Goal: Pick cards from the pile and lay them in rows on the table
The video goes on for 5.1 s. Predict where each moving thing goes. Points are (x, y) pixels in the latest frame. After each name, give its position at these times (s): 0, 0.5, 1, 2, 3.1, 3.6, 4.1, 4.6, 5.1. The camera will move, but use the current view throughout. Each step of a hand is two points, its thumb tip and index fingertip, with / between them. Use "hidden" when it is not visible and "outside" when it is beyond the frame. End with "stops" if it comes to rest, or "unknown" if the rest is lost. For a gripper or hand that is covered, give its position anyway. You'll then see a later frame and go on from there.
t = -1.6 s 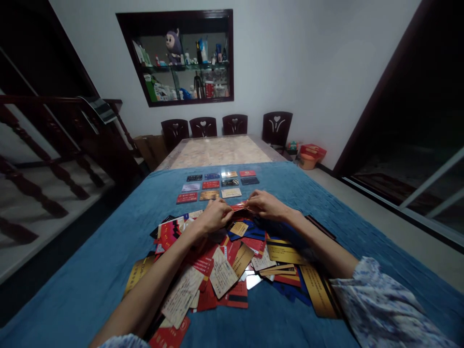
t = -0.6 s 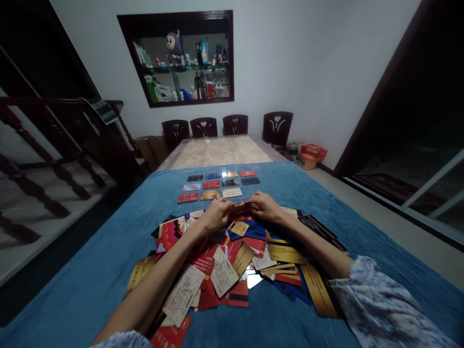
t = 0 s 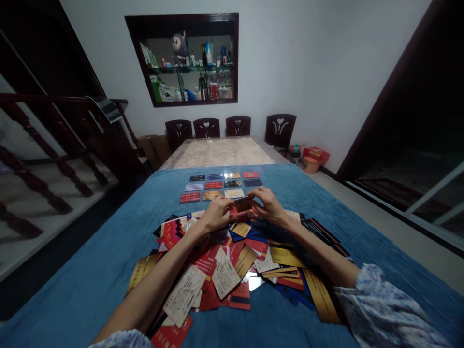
stack of gold cards: (244, 204) (241, 207) (239, 209) (238, 210) (241, 211) (242, 206) (237, 196) (233, 186) (233, 179)
left hand: (227, 211)/(234, 211) (237, 207)/(240, 208) (227, 209)/(230, 207) (229, 216)/(231, 206) (232, 219)/(232, 214) (233, 216)/(232, 210) (228, 205)/(229, 200) (226, 191)/(226, 188) (226, 185)/(226, 182)
right hand: (249, 200)/(245, 199) (241, 206)/(241, 207) (247, 206)/(242, 202) (249, 213)/(243, 200) (248, 219)/(245, 207) (249, 215)/(248, 208) (244, 205)/(244, 199) (241, 191)/(241, 188) (240, 184)/(240, 181)

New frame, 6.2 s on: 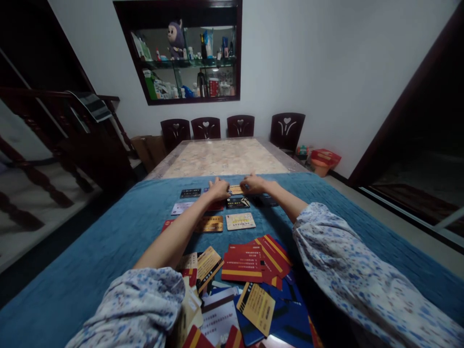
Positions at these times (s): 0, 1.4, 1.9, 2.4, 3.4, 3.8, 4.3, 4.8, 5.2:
stack of red cards: (243, 262) (243, 262) (243, 262) (244, 259) (241, 259) (243, 258) (243, 255) (243, 252) (241, 250)
left hand: (228, 196)/(228, 195) (227, 204)/(230, 205) (227, 238)/(235, 237) (234, 260)/(239, 252) (236, 276)/(237, 271) (237, 278)/(239, 275) (226, 260)/(236, 261) (222, 257)/(236, 251) (222, 256)/(234, 247)
right hand: (244, 194)/(243, 191) (251, 197)/(250, 199) (255, 221)/(256, 223) (253, 257)/(250, 248) (254, 278)/(254, 277) (261, 274)/(256, 276) (259, 253)/(255, 258) (260, 247)/(248, 240) (259, 247)/(249, 237)

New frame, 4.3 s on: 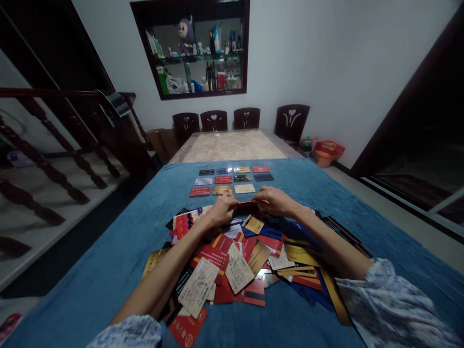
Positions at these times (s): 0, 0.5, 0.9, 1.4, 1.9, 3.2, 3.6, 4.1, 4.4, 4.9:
stack of red cards: (246, 206) (246, 204) (244, 203) (243, 200) (243, 200) (234, 199) (220, 197) (206, 195) (202, 193) (199, 192)
left hand: (235, 207)/(241, 209) (232, 206)/(241, 203) (232, 205)/(240, 200) (229, 201)/(235, 198) (230, 201)/(236, 198) (225, 205)/(231, 193) (210, 205)/(217, 193) (195, 203)/(203, 194) (191, 200)/(198, 194) (191, 199)/(197, 195)
right hand: (256, 202)/(253, 206) (257, 200)/(249, 197) (257, 201)/(250, 196) (256, 202)/(250, 195) (254, 201)/(249, 196) (245, 204)/(241, 194) (231, 203)/(226, 193) (217, 200)/(215, 195) (212, 198)/(212, 193) (210, 196)/(210, 191)

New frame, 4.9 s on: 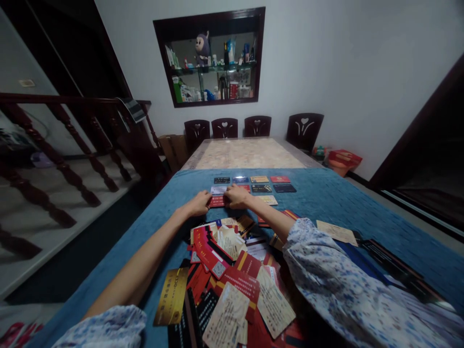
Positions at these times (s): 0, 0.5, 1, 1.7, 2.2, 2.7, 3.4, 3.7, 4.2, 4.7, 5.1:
left hand: (207, 207)/(213, 203) (205, 207)/(211, 205) (205, 208)/(211, 205) (205, 209)/(212, 203) (204, 210)/(211, 202) (224, 213)/(230, 205) (288, 229)/(286, 227) (300, 233)/(295, 230) (289, 234)/(299, 233) (278, 229)/(292, 226) (307, 237)/(293, 229)
right hand: (227, 205)/(226, 201) (227, 206)/(225, 202) (226, 205)/(224, 201) (226, 205)/(224, 199) (245, 201)/(242, 198) (281, 212)/(277, 210) (303, 222)/(296, 222) (301, 225)/(293, 222) (308, 228)/(290, 223) (306, 229)/(293, 224) (305, 234)/(299, 229)

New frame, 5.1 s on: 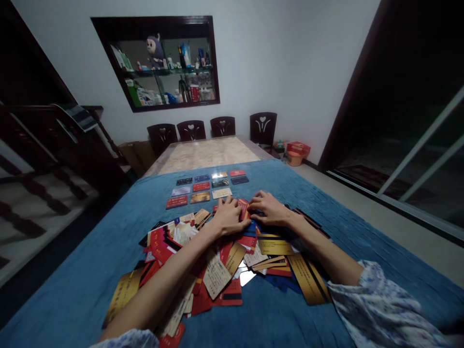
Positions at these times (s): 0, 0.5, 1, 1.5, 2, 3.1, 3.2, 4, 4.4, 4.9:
stack of red cards: (244, 209) (244, 210) (245, 209) (246, 208) (244, 207) (243, 205) (242, 205) (242, 207) (239, 208) (231, 210)
left hand: (250, 219)/(242, 215) (249, 225)/(246, 222) (247, 224)/(243, 227) (239, 211)/(237, 222) (231, 209)/(239, 208) (230, 207)/(237, 201) (230, 207)/(237, 202) (232, 214)/(235, 202) (229, 217)/(232, 207) (220, 219)/(223, 209)
right hand: (250, 217)/(247, 214) (257, 215)/(244, 211) (257, 215)/(247, 214) (256, 208)/(250, 208) (257, 206)/(248, 201) (253, 209)/(247, 199) (253, 210)/(247, 199) (253, 212)/(245, 200) (249, 214)/(241, 203) (241, 217)/(236, 207)

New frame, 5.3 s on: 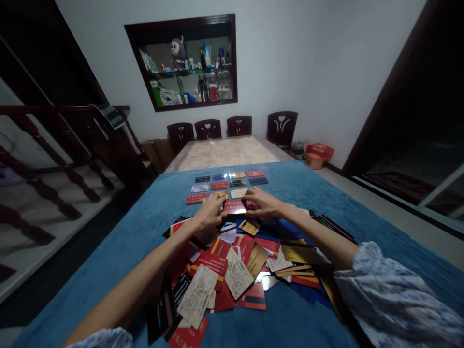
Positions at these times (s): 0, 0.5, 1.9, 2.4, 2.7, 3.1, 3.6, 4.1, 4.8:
stack of red cards: (234, 207) (212, 203) (194, 197) stops
left hand: (223, 215)/(228, 204) (203, 211)/(208, 201) (188, 206)/(193, 203) (188, 207)/(193, 202) (188, 207)/(194, 199) (188, 207)/(194, 201) (188, 207)/(194, 196) (212, 202)/(218, 195) (283, 215)/(290, 213)
right hand: (245, 214)/(241, 205) (224, 210)/(222, 201) (205, 203)/(206, 199) (205, 203)/(205, 198) (206, 203)/(206, 199) (206, 202)/(206, 199) (210, 199)/(210, 194) (239, 195)/(237, 191) (314, 208)/(312, 210)

